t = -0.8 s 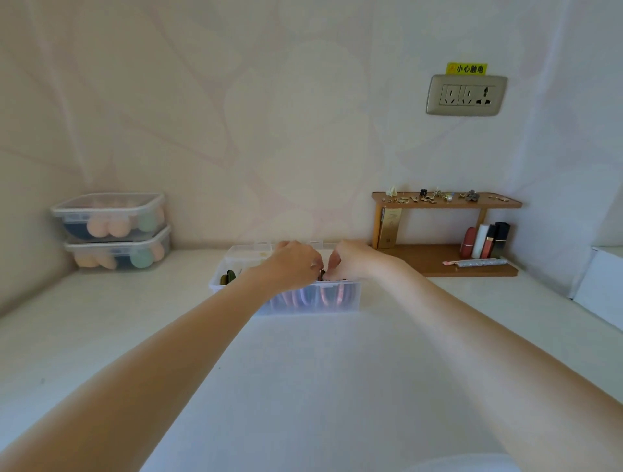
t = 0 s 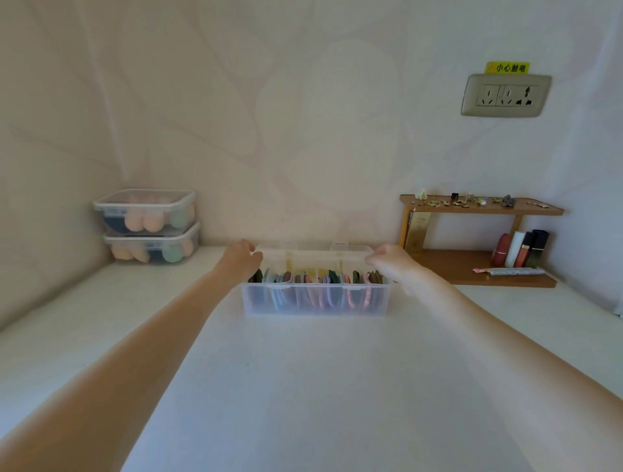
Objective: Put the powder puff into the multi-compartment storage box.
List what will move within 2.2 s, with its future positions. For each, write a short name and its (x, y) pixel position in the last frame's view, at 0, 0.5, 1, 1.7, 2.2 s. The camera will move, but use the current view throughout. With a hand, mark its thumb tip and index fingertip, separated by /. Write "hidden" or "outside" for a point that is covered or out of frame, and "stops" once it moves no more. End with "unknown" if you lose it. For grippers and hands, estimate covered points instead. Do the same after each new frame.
clear compartment storage box with yellow handle: (316, 289) (312, 285) (305, 291) (264, 271) (243, 241)
left hand: (259, 253)/(255, 251) (239, 240)/(255, 219) (269, 263)/(268, 267) (213, 309)/(222, 271) (203, 276)/(213, 247)
right hand: (368, 260)/(372, 255) (359, 206)/(369, 208) (336, 268)/(341, 274) (304, 268)/(292, 248) (274, 230)/(264, 221)

